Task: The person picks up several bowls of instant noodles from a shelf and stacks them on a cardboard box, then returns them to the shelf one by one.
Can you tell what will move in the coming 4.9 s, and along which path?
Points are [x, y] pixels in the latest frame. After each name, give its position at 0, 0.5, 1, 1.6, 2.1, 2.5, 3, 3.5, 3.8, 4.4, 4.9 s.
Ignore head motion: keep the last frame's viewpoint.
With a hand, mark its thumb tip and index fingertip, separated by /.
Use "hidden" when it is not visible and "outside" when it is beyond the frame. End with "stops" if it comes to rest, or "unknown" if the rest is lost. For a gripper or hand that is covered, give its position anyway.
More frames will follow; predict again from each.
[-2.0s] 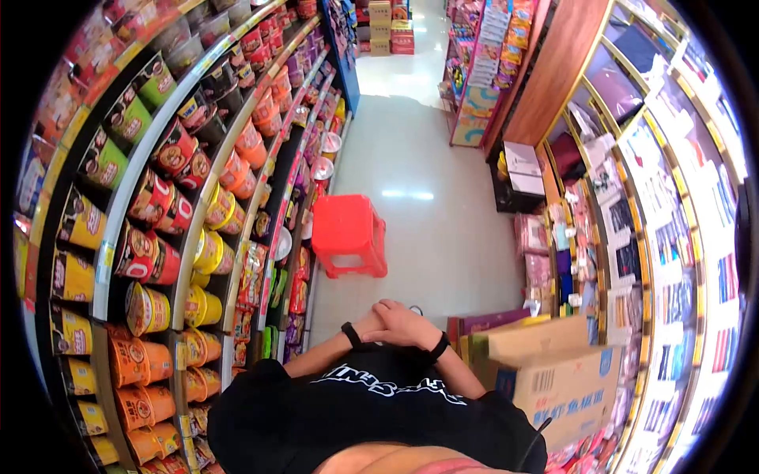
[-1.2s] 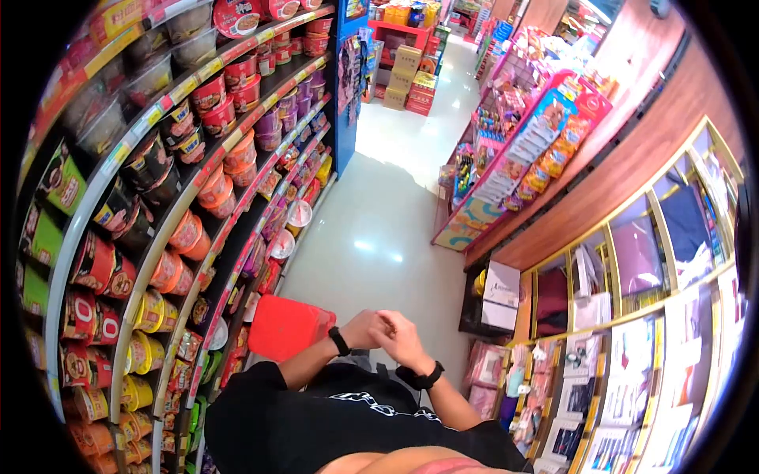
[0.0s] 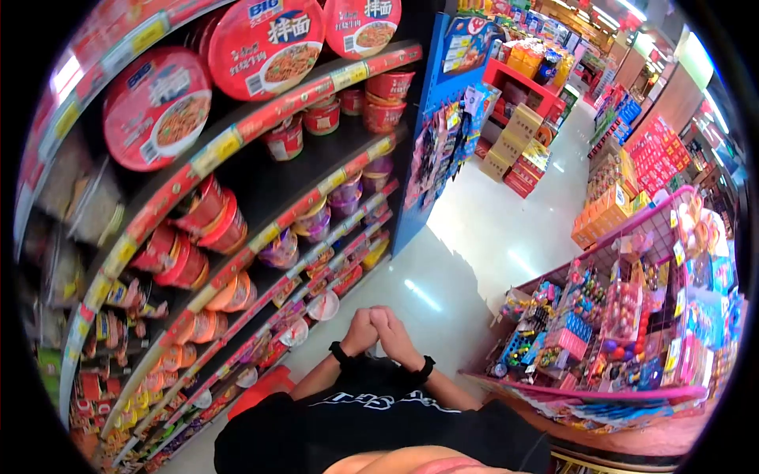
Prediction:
red instant noodle bowl: [389, 87] [389, 87] [391, 87] [351, 261] [368, 457] outside outside outside hidden hidden hidden
left hand: [382, 316]/[386, 316] [391, 144]/[386, 131] [399, 93]/[372, 84] [394, 266]/[338, 277] [402, 437]/[365, 456] outside outside outside unknown
right hand: [374, 310]/[368, 307] [401, 129]/[415, 114] [391, 95]/[404, 75] [365, 227]/[328, 230] [362, 452]/[336, 452] outside outside outside unknown

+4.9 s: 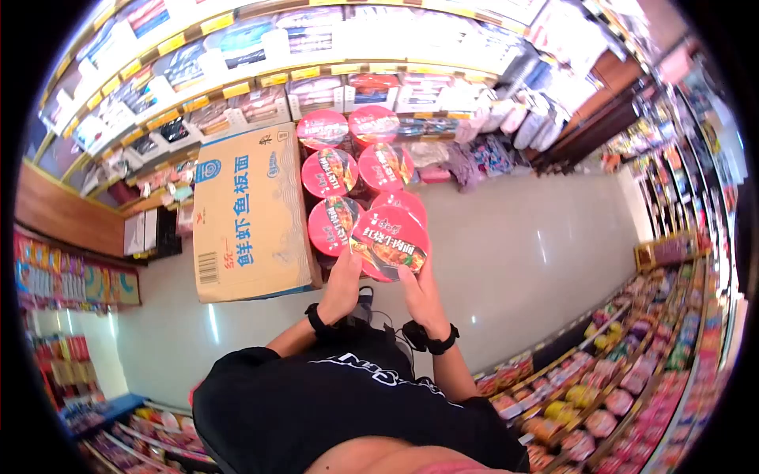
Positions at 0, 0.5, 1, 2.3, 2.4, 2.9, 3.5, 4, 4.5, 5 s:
red instant noodle bowl: [389, 244] [336, 214] [330, 211] [458, 171] [462, 149] [375, 82] [321, 110] stops
left hand: [356, 254]/[365, 240] [327, 236]/[313, 224] [329, 264]/[316, 253] [484, 199]/[450, 184] [488, 171]/[455, 156] [409, 89]/[370, 106] [369, 95]/[335, 117] [469, 146]/[462, 147] [498, 309]/[502, 301] [417, 413]/[424, 397]
right hand: [401, 263]/[414, 233] [363, 219]/[354, 193] [363, 229]/[359, 202] [486, 177]/[478, 150] [485, 156]/[482, 128] [397, 78]/[381, 59] [348, 86]/[327, 69] [455, 151]/[456, 168] [491, 322]/[489, 326] [420, 416]/[413, 410]

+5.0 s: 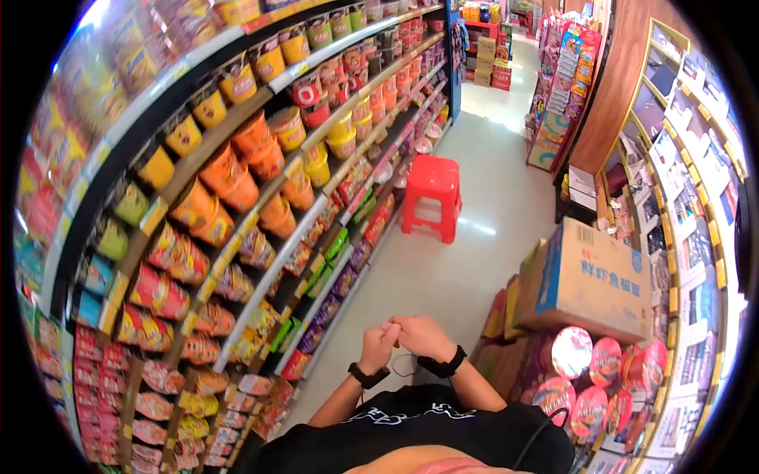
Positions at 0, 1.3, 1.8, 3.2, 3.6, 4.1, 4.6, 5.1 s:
red instant noodle bowl: hidden [436, 25] [436, 25] [436, 25] [437, 23] [445, 26] [470, 37] [503, 61]
left hand: [395, 322]/[397, 339] [443, 145]/[440, 149] [470, 154]/[468, 161] [443, 25]/[438, 27] [436, 21]/[429, 21] [454, 26]/[447, 27] [478, 37]/[478, 38] [509, 59]/[517, 66]
right hand: [393, 321]/[394, 321] [532, 247]/[534, 247] [531, 164]/[532, 167] [444, 24]/[442, 25] [439, 21]/[437, 25] [450, 24]/[442, 26] [469, 32]/[459, 35] [493, 53]/[491, 59]

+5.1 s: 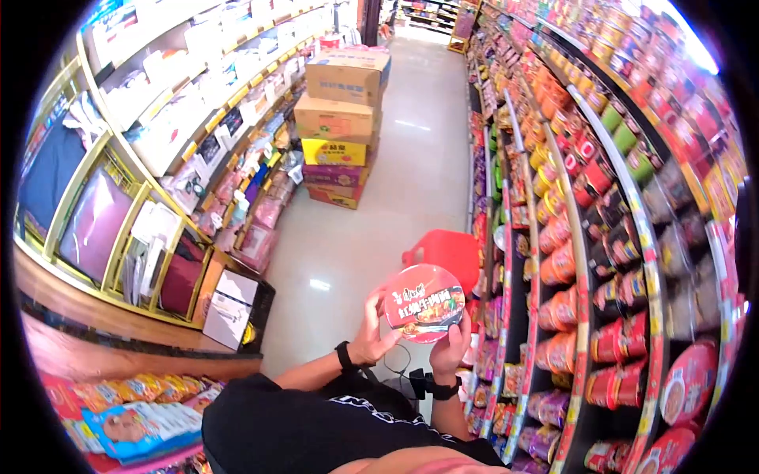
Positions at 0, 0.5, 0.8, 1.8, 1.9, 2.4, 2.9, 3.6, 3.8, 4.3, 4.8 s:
red instant noodle bowl: [423, 303] [407, 174] [411, 122] [438, 59] [437, 51] [411, 35] [371, 30] [336, 37] stops
left hand: [402, 330]/[384, 286] [407, 196]/[380, 169] [410, 135]/[392, 114] [443, 63]/[428, 52] [442, 55]/[428, 44] [421, 36]/[402, 34] [388, 28]/[370, 31] [349, 34]/[343, 35] [352, 34]/[345, 35] [395, 37]/[393, 37] [431, 51]/[428, 53]
right hand: [455, 323]/[456, 298] [435, 173]/[426, 169] [435, 123]/[427, 121] [450, 62]/[447, 64] [450, 54]/[447, 55] [419, 33]/[415, 34] [375, 26]/[368, 28] [332, 34]/[328, 38] [332, 34]/[328, 39] [351, 25]/[345, 29] [413, 45]/[403, 48]

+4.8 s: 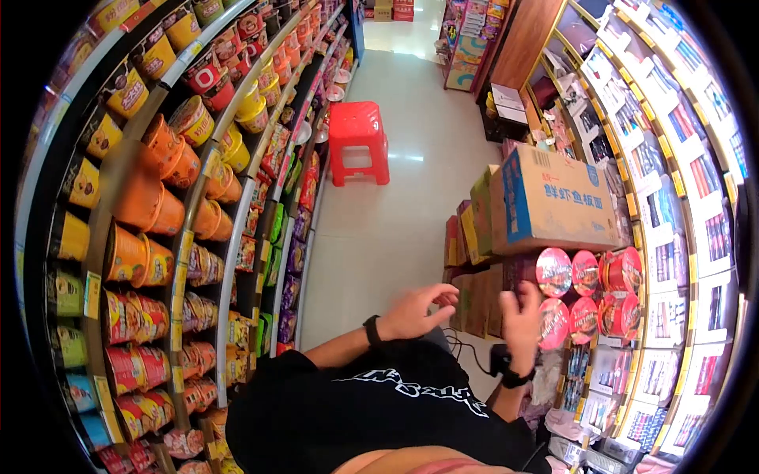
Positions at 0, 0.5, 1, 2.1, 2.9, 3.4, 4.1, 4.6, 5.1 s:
left hand: [451, 309]/[455, 288] [390, 200]/[394, 189] [403, 119]/[387, 124] [419, 3]/[416, 6] outside outside outside outside outside
right hand: [507, 292]/[523, 280] [391, 193]/[387, 179] [386, 119]/[383, 118] [410, 12]/[404, 10] outside outside outside outside outside

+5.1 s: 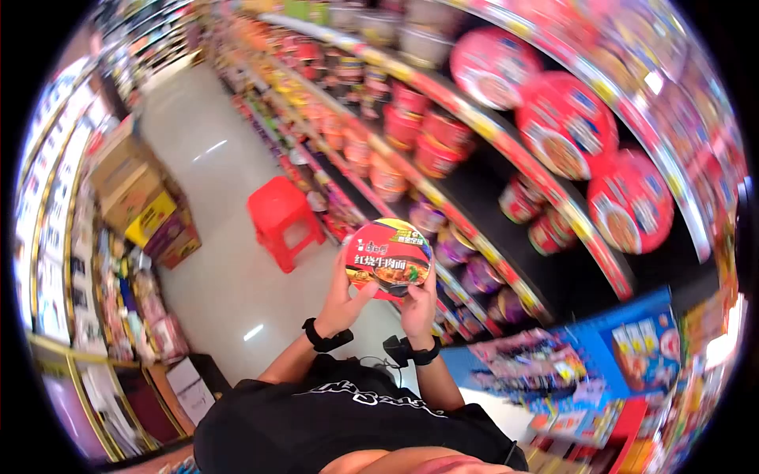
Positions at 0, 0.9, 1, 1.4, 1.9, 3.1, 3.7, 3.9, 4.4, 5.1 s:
red instant noodle bowl with yellow-patched lid: [388, 258] [165, 174] [156, 160] [149, 133] [158, 88] [112, 110] [104, 122] [104, 124] [107, 112] hidden
left hand: [375, 282]/[358, 245] [170, 190]/[155, 179] [161, 177]/[147, 165] [157, 144]/[143, 141] [161, 100]/[150, 95] [120, 110]/[114, 121] [110, 124]/[105, 132] [111, 128]/[106, 135] [131, 106]/[128, 112] [165, 118]/[159, 123]
right hand: [410, 284]/[423, 244] [183, 173]/[181, 162] [173, 156]/[172, 147] [161, 131]/[161, 124] [170, 88]/[170, 83] [116, 110]/[113, 114] [109, 126]/[104, 132] [109, 125]/[105, 132] [126, 107]/[119, 113] [166, 125]/[161, 135]

